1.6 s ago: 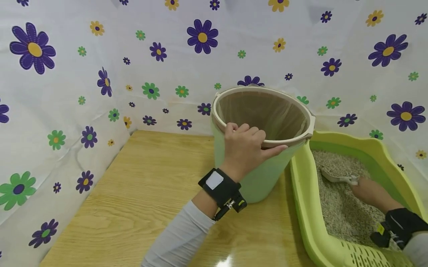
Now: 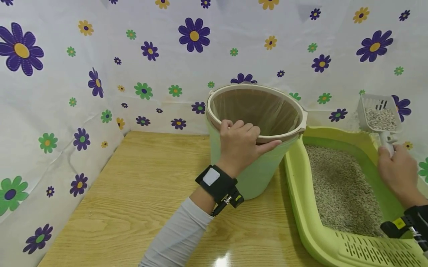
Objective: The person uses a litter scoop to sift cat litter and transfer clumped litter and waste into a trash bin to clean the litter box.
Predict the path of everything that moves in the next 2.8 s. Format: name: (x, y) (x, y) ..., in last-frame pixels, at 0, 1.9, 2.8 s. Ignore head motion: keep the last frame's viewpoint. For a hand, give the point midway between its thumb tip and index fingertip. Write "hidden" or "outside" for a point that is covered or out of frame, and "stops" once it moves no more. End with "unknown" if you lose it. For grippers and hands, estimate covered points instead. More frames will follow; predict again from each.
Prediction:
gray slotted litter scoop: (381, 121) hidden (339, 89)

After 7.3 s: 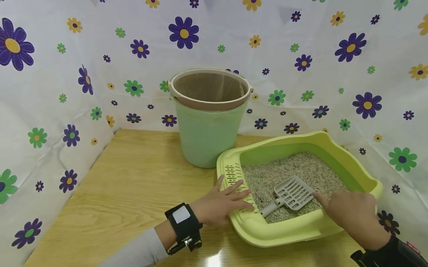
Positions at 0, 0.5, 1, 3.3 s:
gray slotted litter scoop: (290, 196) (290, 196) (290, 196) (271, 170)
lime green litter box: (297, 188) (301, 187) (310, 174) (305, 168)
left hand: (234, 210) (252, 224) (253, 198) (201, 114)
right hand: (312, 200) (300, 221) (298, 202) (274, 183)

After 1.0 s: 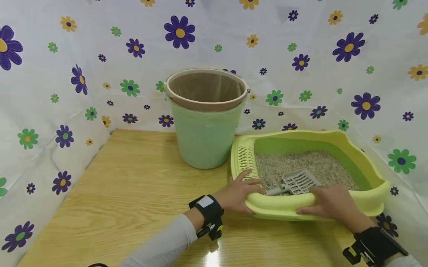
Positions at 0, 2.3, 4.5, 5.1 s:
gray slotted litter scoop: (296, 184) (266, 174) (279, 147) (286, 140)
lime green litter box: (308, 176) (302, 169) stops
left hand: (250, 200) (197, 114) stops
right hand: (296, 204) (272, 184) (298, 158) (302, 152)

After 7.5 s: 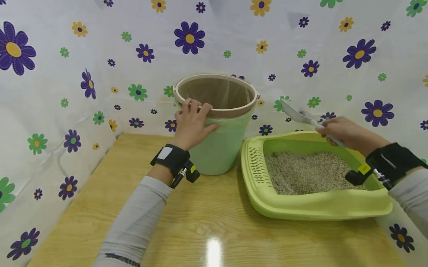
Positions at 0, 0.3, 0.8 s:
gray slotted litter scoop: (302, 117) (270, 81) hidden
right hand: (302, 131) (272, 101) unknown

